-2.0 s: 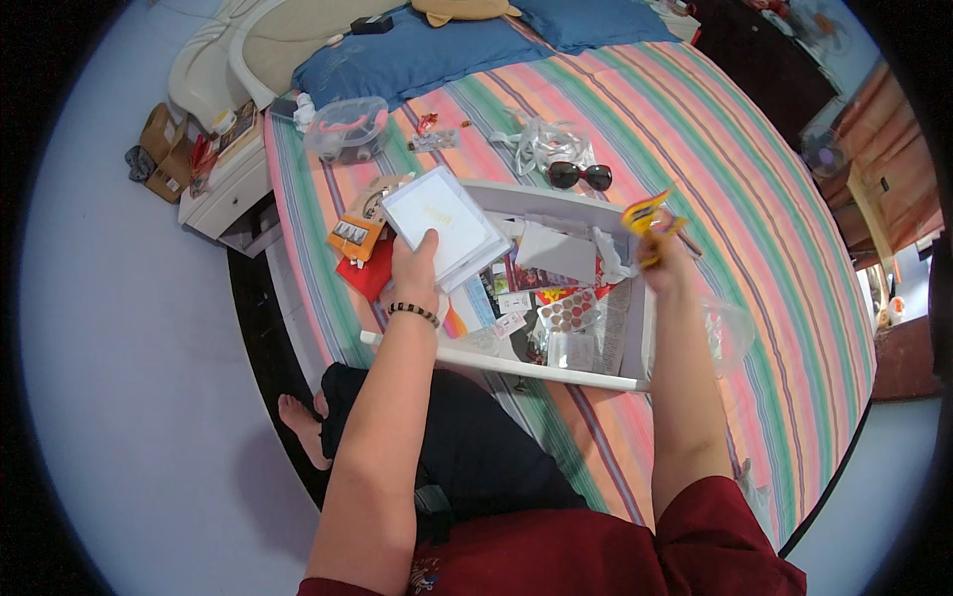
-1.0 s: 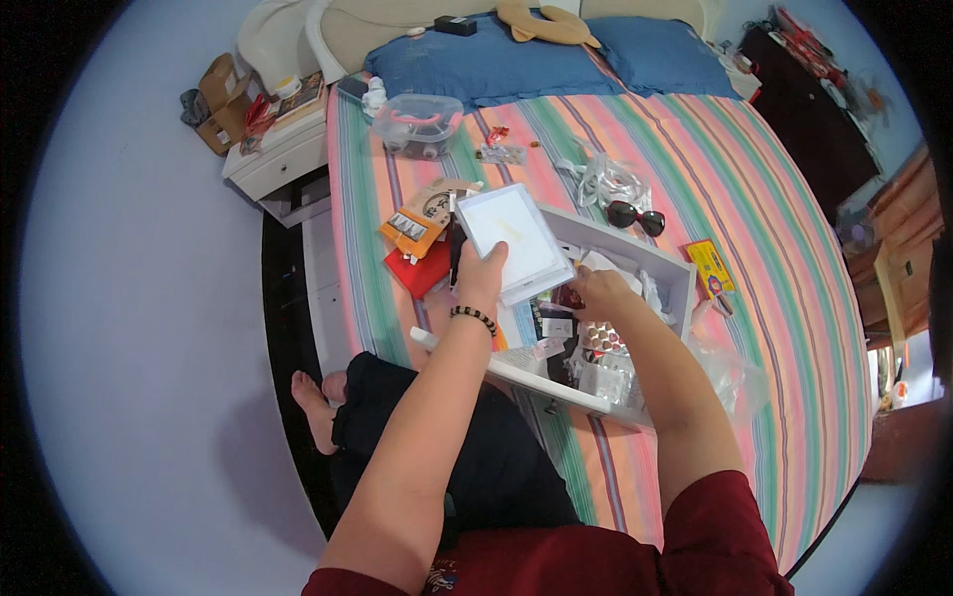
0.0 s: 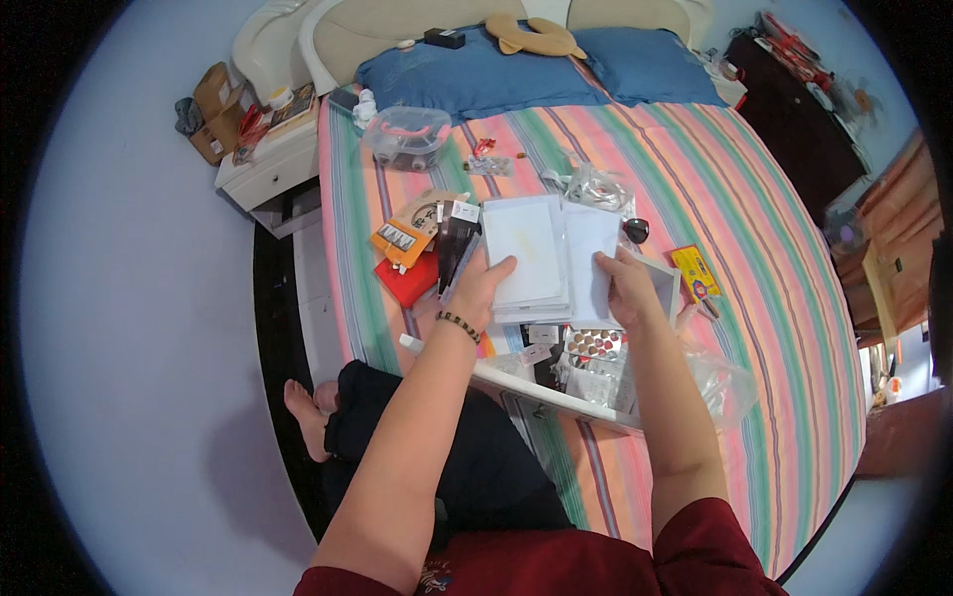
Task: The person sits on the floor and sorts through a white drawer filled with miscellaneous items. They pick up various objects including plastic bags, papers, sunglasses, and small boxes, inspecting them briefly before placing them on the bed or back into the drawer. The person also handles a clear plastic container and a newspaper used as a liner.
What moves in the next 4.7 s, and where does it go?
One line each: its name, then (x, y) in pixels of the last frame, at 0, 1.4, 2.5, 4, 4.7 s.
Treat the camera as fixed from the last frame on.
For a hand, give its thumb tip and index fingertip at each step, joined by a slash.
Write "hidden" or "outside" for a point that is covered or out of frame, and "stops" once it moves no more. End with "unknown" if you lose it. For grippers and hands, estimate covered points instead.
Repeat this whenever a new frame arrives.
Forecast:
stack of white and silver packets: (524, 256) (494, 245) (484, 246) (459, 252) (456, 255)
white tissue papers: hidden (583, 284) (544, 297) (553, 261) (553, 278)
left hand: (512, 259)/(511, 242) (483, 250)/(480, 236) (475, 250)/(470, 237) (447, 262)/(440, 243) (442, 262)/(440, 244)
right hand: (599, 254)/(594, 244) (588, 314)/(610, 280) (548, 312)/(577, 276) (589, 268)/(582, 251) (578, 260)/(579, 261)

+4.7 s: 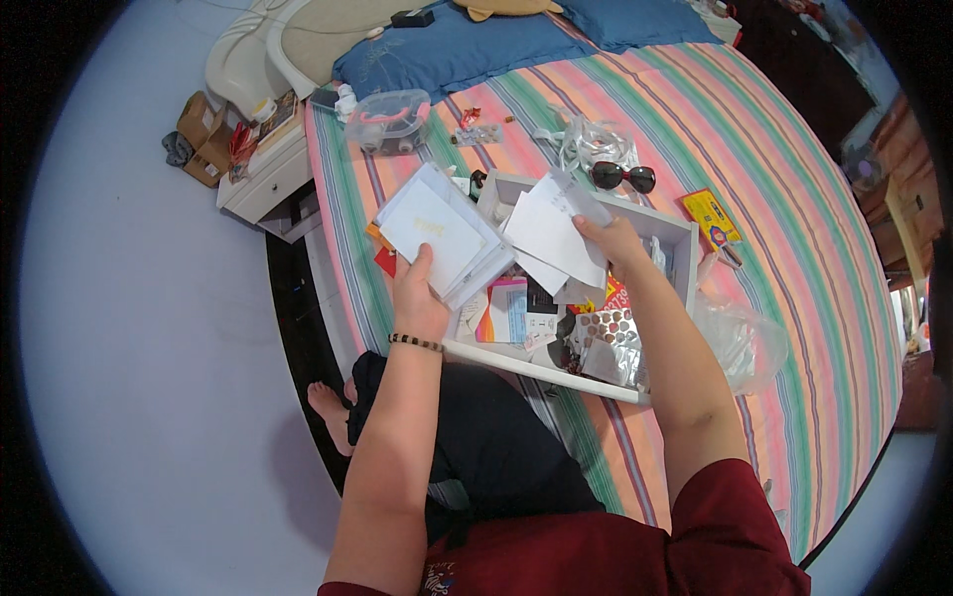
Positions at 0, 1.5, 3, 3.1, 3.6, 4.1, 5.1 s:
stack of white and silver packets: (442, 234) (436, 230) (437, 229) (438, 230) (441, 228) (440, 231) (517, 274)
white tissue papers: (554, 241) (608, 233) (559, 203) (589, 203) (593, 273) (569, 355) (627, 375)
handwritten paper note: (570, 194) (601, 174) (569, 151) (563, 155) (571, 158) stops
left hand: (427, 244)/(425, 226) (424, 242)/(420, 221) (423, 241)/(422, 223) (423, 242)/(421, 224) (427, 242)/(422, 224) (426, 242)/(419, 221) (503, 275)/(503, 256)
right hand: (576, 220)/(580, 220) (580, 202)/(575, 210) (582, 204)/(590, 195) (604, 194)/(611, 182) (589, 239)/(581, 239) (568, 368)/(560, 358) (621, 375)/(629, 372)

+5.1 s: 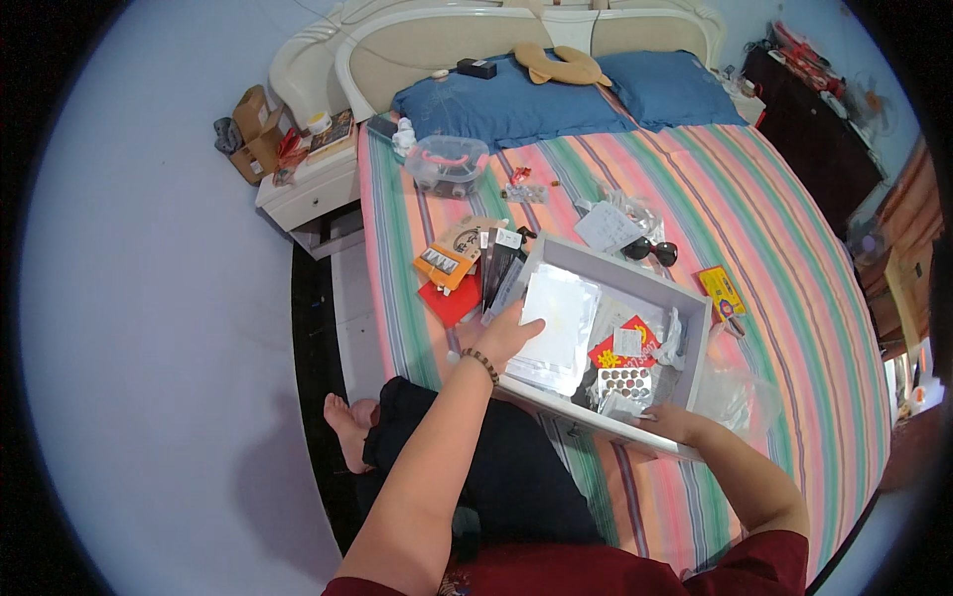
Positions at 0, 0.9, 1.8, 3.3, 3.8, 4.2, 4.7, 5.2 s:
stack of white and silver packets: (554, 325) (504, 278) (502, 277) (533, 310) (536, 315) (543, 306) (520, 293) (541, 305)
white tissue papers: (643, 419) (569, 208) stops
pink, orange and blue packet: (533, 358) (533, 358) (584, 322) (590, 303) (600, 291) (609, 300) (621, 311) (543, 309)
left hand: (543, 324)/(542, 308) (491, 285)/(487, 270) (489, 284)/(485, 268) (519, 314)/(514, 280) (523, 311)/(519, 281) (528, 308)/(514, 272) (512, 297)/(499, 276) (518, 289)/(519, 280)
right hand: (633, 423)/(638, 422) (619, 187)/(617, 202) (613, 321)/(617, 322) (626, 315)/(626, 300) (623, 316)/(626, 290) (632, 311)/(633, 302) (645, 285)/(645, 273) (545, 271)/(544, 260)

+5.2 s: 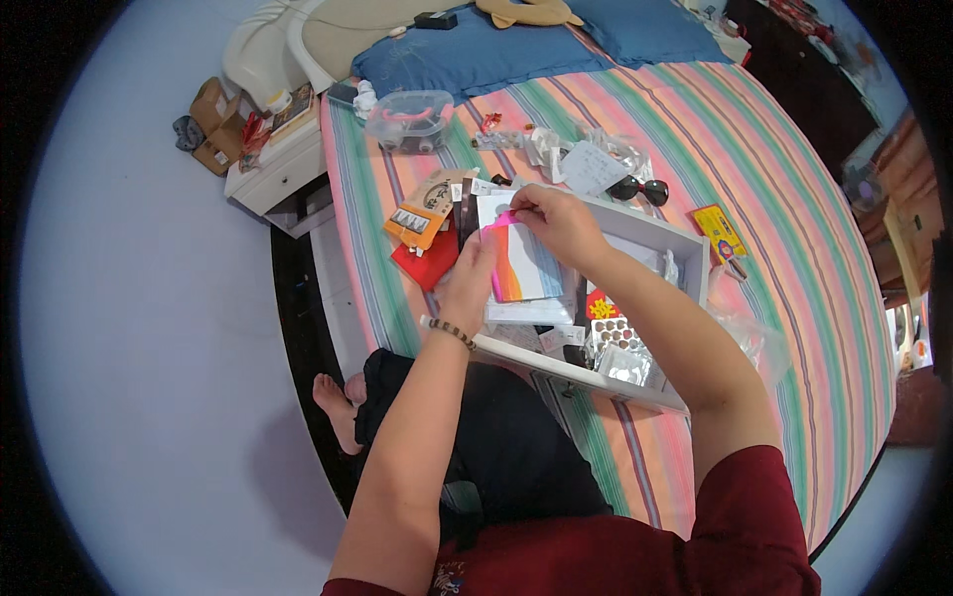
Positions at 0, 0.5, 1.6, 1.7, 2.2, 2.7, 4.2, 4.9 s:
stack of white and silver packets: (521, 256) (473, 233) (464, 230) (463, 232) (463, 231) (449, 234) (401, 220) (377, 234)
pink, orange and blue packet: (521, 261) (474, 238) (463, 239) (462, 239) (460, 239) (448, 241) (395, 230) (374, 242)
long black package with white label: (573, 299) (573, 299) (572, 262) (582, 260) (629, 225) (592, 227) (479, 258) (567, 253)
bunch of black packages with white labels: (495, 193) (495, 193) (495, 193) (495, 193) (495, 193) (495, 193) (495, 193) (471, 206)
left hand: (493, 241)/(495, 230) (458, 239)/(451, 229) (445, 239)/(436, 229) (444, 239)/(436, 228) (443, 241)/(438, 228) (431, 246)/(422, 234) (373, 239)/(385, 222) (356, 251)/(360, 235)
right hand: (522, 218)/(520, 206) (628, 314)/(628, 288) (571, 313)/(573, 252) (578, 316)/(585, 251) (622, 232)/(618, 237) (585, 233)/(577, 233) (490, 239)/(483, 237) (478, 209)/(471, 205)

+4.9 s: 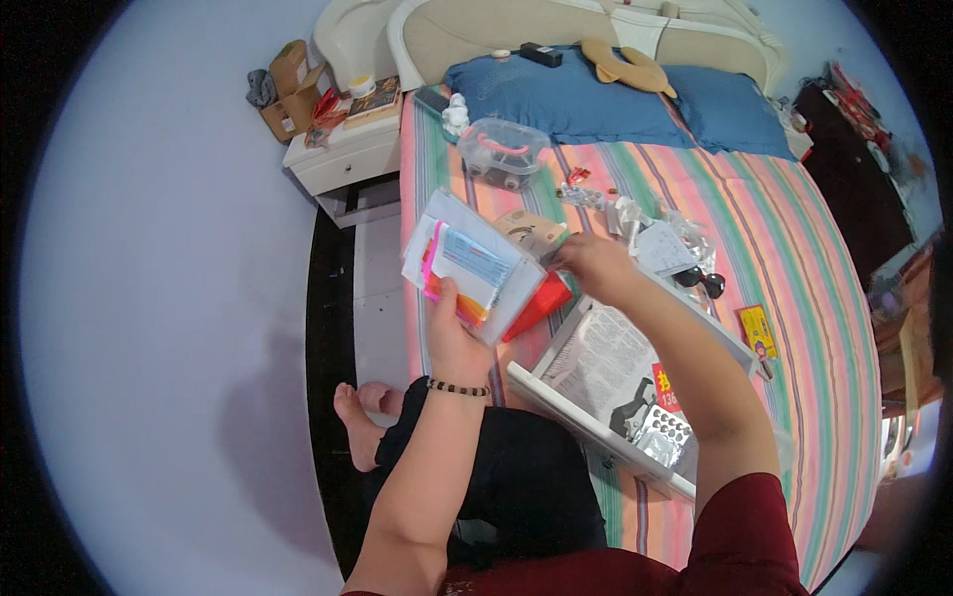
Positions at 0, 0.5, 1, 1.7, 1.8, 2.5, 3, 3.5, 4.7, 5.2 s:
stack of white and silver packets: (472, 265) (608, 298) (624, 339) (611, 324) (608, 320) (551, 281) (558, 284) (563, 283) (651, 325) (659, 344)
pink, orange and blue packet: (468, 273) (609, 318) (619, 352) (605, 337) (603, 329) (552, 288) (555, 293) (559, 292) (640, 331) (639, 348)
long black package with white label: (633, 328) (703, 337) (742, 364) (770, 410) (774, 410) (783, 416) stops
bunch of black packages with white labels: (561, 261) (645, 370) (709, 387) (753, 401) (756, 403) (773, 412) stops
clear packets of round brown patches: (661, 434) (661, 434) (661, 434) (661, 434) (661, 434) (661, 434) (680, 419) (694, 405) (686, 348) (675, 355)
left hand: (448, 278)/(452, 260) (600, 317)/(580, 294) (614, 349)/(598, 313) (593, 335)/(581, 310) (595, 323)/(584, 298) (535, 287)/(523, 269) (541, 285)/(528, 267) (548, 288)/(537, 270) (648, 325)/(645, 306) (658, 352)/(651, 331)
right hand: (570, 267)/(564, 261) (718, 344)/(730, 320) (761, 363)/(762, 353) (805, 416)/(799, 414) (815, 426)/(809, 425) (636, 444)/(613, 399) (676, 433)/(681, 386) (686, 409)/(704, 374) (691, 353)/(693, 331) (671, 357)/(685, 330)

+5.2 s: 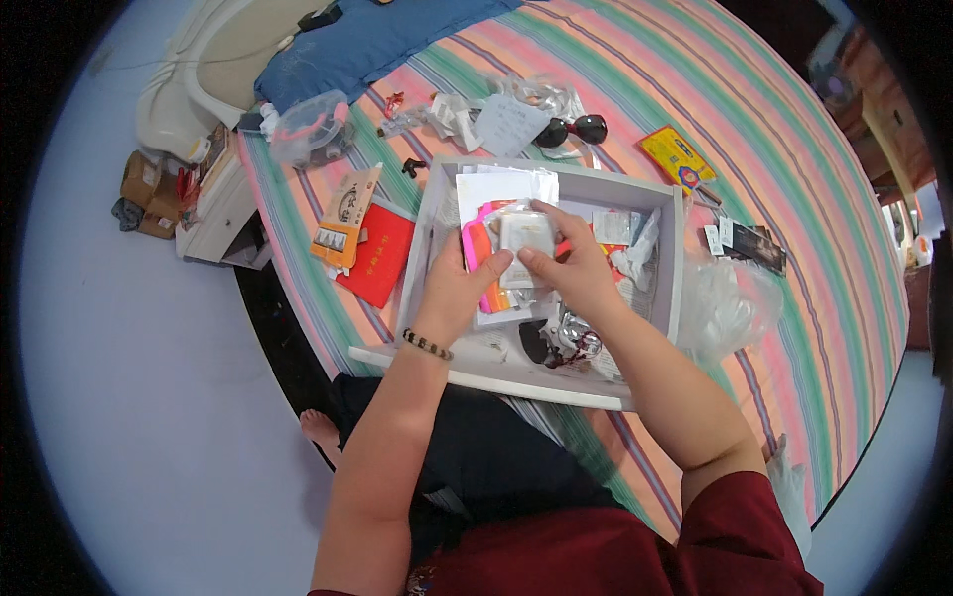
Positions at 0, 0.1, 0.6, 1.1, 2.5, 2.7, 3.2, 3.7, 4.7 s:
stack of white and silver packets: (508, 243) (509, 248) (466, 232) (458, 230) (450, 230) (453, 229) (445, 231) (440, 229) (418, 235)
pink, orange and blue packet: (484, 259) (482, 265) (444, 249) (436, 250) (438, 248) (437, 247) (431, 254) (425, 250) (402, 261)
clear packets of round brown patches: (526, 249) (517, 249) (482, 225) (469, 224) (452, 230) (452, 229) (451, 230) (442, 226) (420, 235)
dark red cord bracelet: (566, 349) (566, 349) (566, 349) (575, 342) (569, 241) (573, 238) (664, 207) (706, 208) hidden
small clear sachet: (612, 226) (612, 226) (612, 226) (612, 226) (612, 226) (612, 226) (612, 226) (612, 226) (593, 253)
left hand: (505, 254)/(495, 231) (505, 256)/(495, 233) (459, 233)/(450, 213) (452, 229)/(445, 210) (448, 231)/(437, 218) (447, 230)/(439, 215) (440, 231)/(432, 216) (430, 230)/(423, 218) (414, 241)/(401, 222)
right hand: (527, 252)/(536, 208) (526, 249)/(533, 206) (586, 360)/(588, 332) (583, 327)/(584, 321) (594, 222)/(575, 210) (601, 212)/(576, 202) (678, 178)/(667, 188) (711, 186)/(718, 178) (600, 234)/(598, 223)

